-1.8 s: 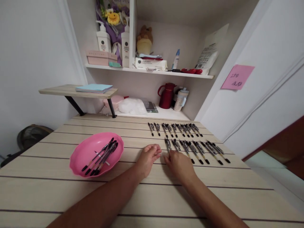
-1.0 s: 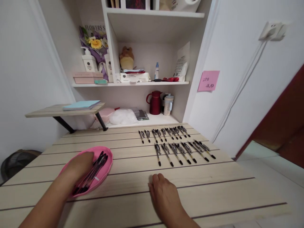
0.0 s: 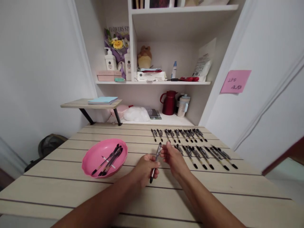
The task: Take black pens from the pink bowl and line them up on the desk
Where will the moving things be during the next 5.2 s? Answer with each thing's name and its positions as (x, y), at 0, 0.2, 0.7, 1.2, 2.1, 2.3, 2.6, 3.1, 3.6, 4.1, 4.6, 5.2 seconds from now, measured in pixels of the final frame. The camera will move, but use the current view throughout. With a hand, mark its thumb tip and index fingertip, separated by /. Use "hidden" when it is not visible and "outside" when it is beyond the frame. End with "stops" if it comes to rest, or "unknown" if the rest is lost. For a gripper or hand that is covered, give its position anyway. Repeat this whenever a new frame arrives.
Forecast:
clear and black pen cap: (159, 148) (160, 150) (163, 149) (172, 140) (163, 150) stops
left hand: (162, 164)/(155, 160) (163, 163)/(156, 160) (161, 159)/(165, 164) (159, 159)/(161, 158) (158, 159)/(161, 159) (159, 159)/(161, 159) (159, 159)/(161, 158) (159, 159)/(161, 159) (160, 159)/(161, 159) (161, 160)/(161, 160) (159, 157)/(161, 160) (159, 157)/(161, 161)
right hand: (166, 143)/(162, 149) (161, 143)/(163, 150) (167, 143)/(165, 147) (175, 137)/(174, 138) (170, 151)/(174, 155) (170, 159)/(177, 164) (171, 159)/(176, 165) (174, 159)/(179, 165) (174, 159)/(180, 166) (165, 149)/(167, 158) (161, 148)/(160, 155) (159, 150)/(157, 152)

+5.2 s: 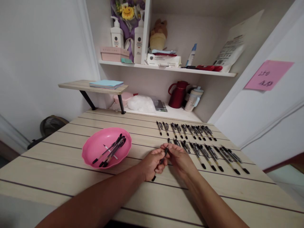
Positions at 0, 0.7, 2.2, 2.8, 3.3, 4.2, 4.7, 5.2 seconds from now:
black pen: (161, 165) (161, 163) (159, 157) (167, 149) (167, 148) (169, 150) stops
black pen: hidden hidden hidden hidden hidden hidden (168, 155) (165, 167)
left hand: (167, 153)/(168, 157) (167, 154)/(168, 157) (162, 147)/(161, 148) (161, 148)/(161, 144) (162, 149)/(161, 145) (118, 148)/(116, 148) (170, 161)/(167, 161) (171, 160)/(172, 164)
right hand: (169, 146)/(165, 147) (178, 138)/(177, 137) (163, 166)/(169, 176) (171, 155)/(174, 162) (171, 155)/(176, 161) (157, 160)/(160, 168) (171, 148)/(169, 156) (183, 142)/(175, 146)

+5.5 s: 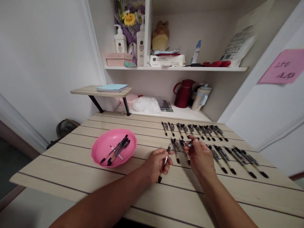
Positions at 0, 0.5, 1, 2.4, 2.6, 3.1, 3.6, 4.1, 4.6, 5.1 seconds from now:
black pen: (165, 163) (157, 158) (158, 159) (162, 162) (161, 163) (160, 160) (158, 159) (158, 158) (161, 149) (164, 150)
clear and black pen cap: (190, 143) (166, 137) (168, 143) stops
left hand: (168, 154)/(173, 154) (160, 147)/(162, 148) (162, 148)/(164, 149) (167, 150)/(170, 155) (167, 150)/(170, 156) (163, 149)/(166, 151) (162, 148)/(165, 151) (161, 147)/(165, 149) (159, 143)/(160, 144) (157, 142)/(161, 141)
right hand: (194, 139)/(189, 137) (169, 142)/(169, 140) (173, 136)/(173, 140) (168, 143)/(166, 146) (168, 143)/(167, 147) (174, 142)/(175, 142) (175, 150)/(173, 151) (172, 149)/(174, 151) (166, 161)/(171, 169) (168, 158)/(173, 166)

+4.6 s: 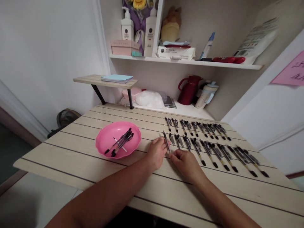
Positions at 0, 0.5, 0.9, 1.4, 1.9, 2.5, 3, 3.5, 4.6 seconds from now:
black pen: hidden hidden hidden hidden (129, 127) (172, 164) (169, 166) (166, 147) (163, 144)
clear and black pen cap: hidden hidden hidden hidden (135, 122) (182, 149) (188, 145) (180, 127) (162, 120)
left hand: (164, 138)/(165, 139) (163, 136)/(166, 136) (165, 136)/(166, 132) (123, 135)/(122, 136) (131, 134)/(129, 135) (179, 160)/(177, 163) (175, 158)/(177, 157) (168, 137)/(169, 138) (164, 134)/(165, 136)
right hand: (170, 155)/(174, 163) (172, 152)/(177, 160) (166, 158)/(170, 165) (161, 161)/(165, 168) (163, 158)/(167, 167) (184, 145)/(178, 147) (190, 143)/(187, 139) (178, 129)/(179, 124) (165, 115)/(165, 119)

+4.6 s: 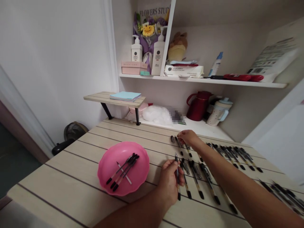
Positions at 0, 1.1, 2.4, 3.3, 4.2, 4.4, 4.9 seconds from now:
black pen: (178, 177) (177, 180) (176, 175) (176, 176) (168, 149) (169, 143) (170, 141)
left hand: (178, 162)/(178, 164) (177, 162)/(178, 167) (175, 162)/(178, 163) (175, 162)/(178, 163) (163, 153)/(163, 153) (164, 154)/(164, 152) (169, 156)/(168, 153)
right hand: (177, 135)/(177, 140) (173, 153)/(174, 159) (178, 145)/(176, 145) (177, 144)/(176, 145) (173, 159)/(173, 163) (173, 149)/(172, 151) (173, 146)/(173, 146)

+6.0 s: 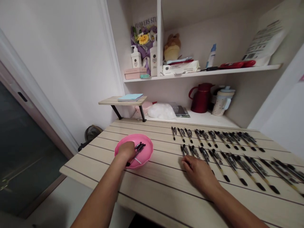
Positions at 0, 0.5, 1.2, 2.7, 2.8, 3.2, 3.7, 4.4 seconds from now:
black pen: (137, 149) (187, 162) (186, 164) (184, 165) (185, 165) (185, 165) (186, 164) (183, 168)
clear and black pen cap: hidden (193, 155) (193, 152) (192, 150) (194, 150) (193, 149) (194, 151) (204, 145)
left hand: (135, 152)/(134, 153) (189, 167)/(183, 166) (192, 160)/(190, 164) (191, 161)/(187, 165) (190, 160)/(189, 165) (188, 159)/(191, 165) (189, 161)/(193, 163) (187, 159)/(191, 166)
right hand: (185, 163)/(184, 167) (187, 153)/(187, 160) (196, 148)/(192, 155) unknown

